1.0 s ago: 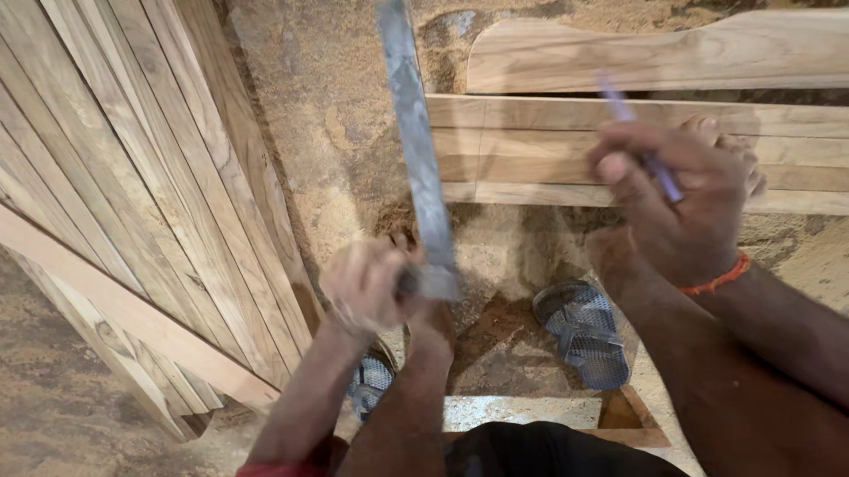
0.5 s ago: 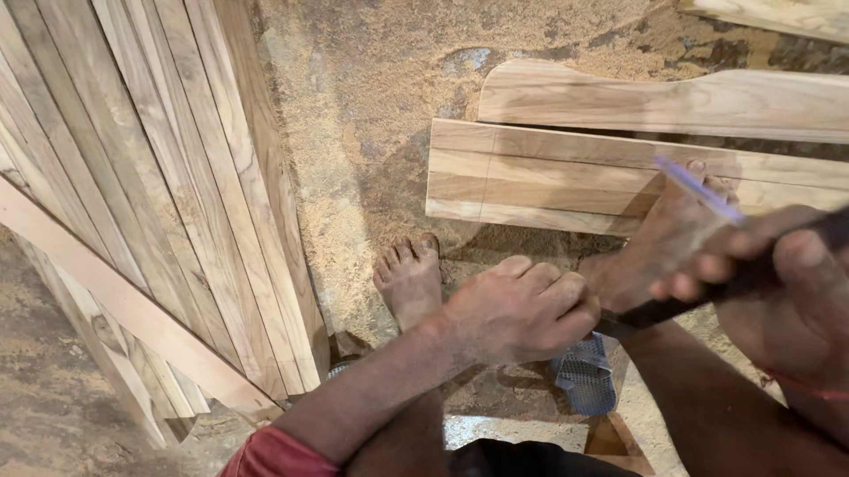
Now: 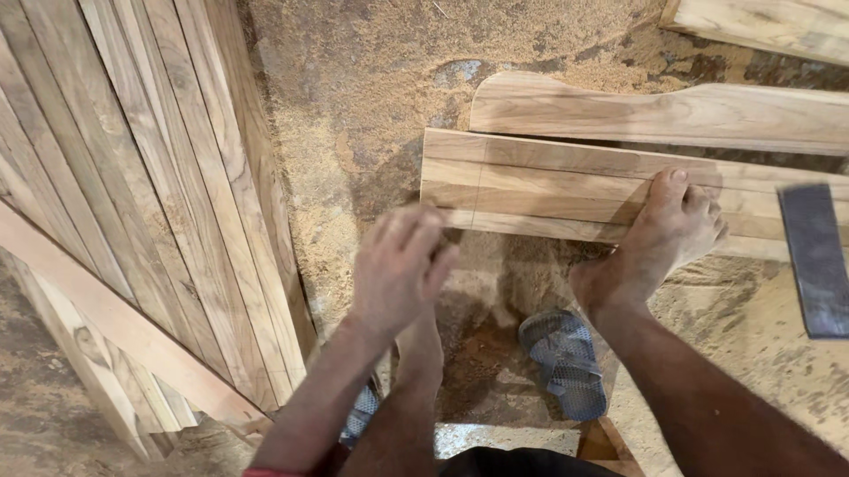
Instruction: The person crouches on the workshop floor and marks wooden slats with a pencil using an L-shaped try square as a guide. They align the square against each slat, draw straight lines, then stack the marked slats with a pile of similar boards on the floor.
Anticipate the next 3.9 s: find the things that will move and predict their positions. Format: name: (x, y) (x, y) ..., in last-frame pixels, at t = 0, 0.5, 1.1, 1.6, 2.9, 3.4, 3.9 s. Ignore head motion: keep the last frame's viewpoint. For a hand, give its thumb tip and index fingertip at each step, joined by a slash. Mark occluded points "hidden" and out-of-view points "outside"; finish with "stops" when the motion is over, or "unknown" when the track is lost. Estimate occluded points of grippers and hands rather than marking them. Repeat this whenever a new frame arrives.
L-shaped metal try square: (816, 258) outside (780, 313) (747, 309) (747, 309) hidden hidden
purple pencil: (759, 263) (831, 325) hidden hidden hidden outside (329, 24)
bunch of wooden slats: (626, 188) (632, 187) (572, 166) (588, 166) (526, 124) (173, 229) (220, 206)
left hand: (461, 247)/(447, 216) (426, 188)/(456, 125) (363, 161)/(367, 104) (371, 167)/(385, 98) (353, 189)/(326, 110) (275, 407)/(206, 433) (324, 386)/(267, 420)
right hand: (650, 181)/(660, 189) (740, 247)/(730, 251) (772, 322)/(772, 331) (687, 220)/(734, 215) (608, 220)/(654, 167) (347, 59)/(244, 5) (391, 127)/(341, 53)

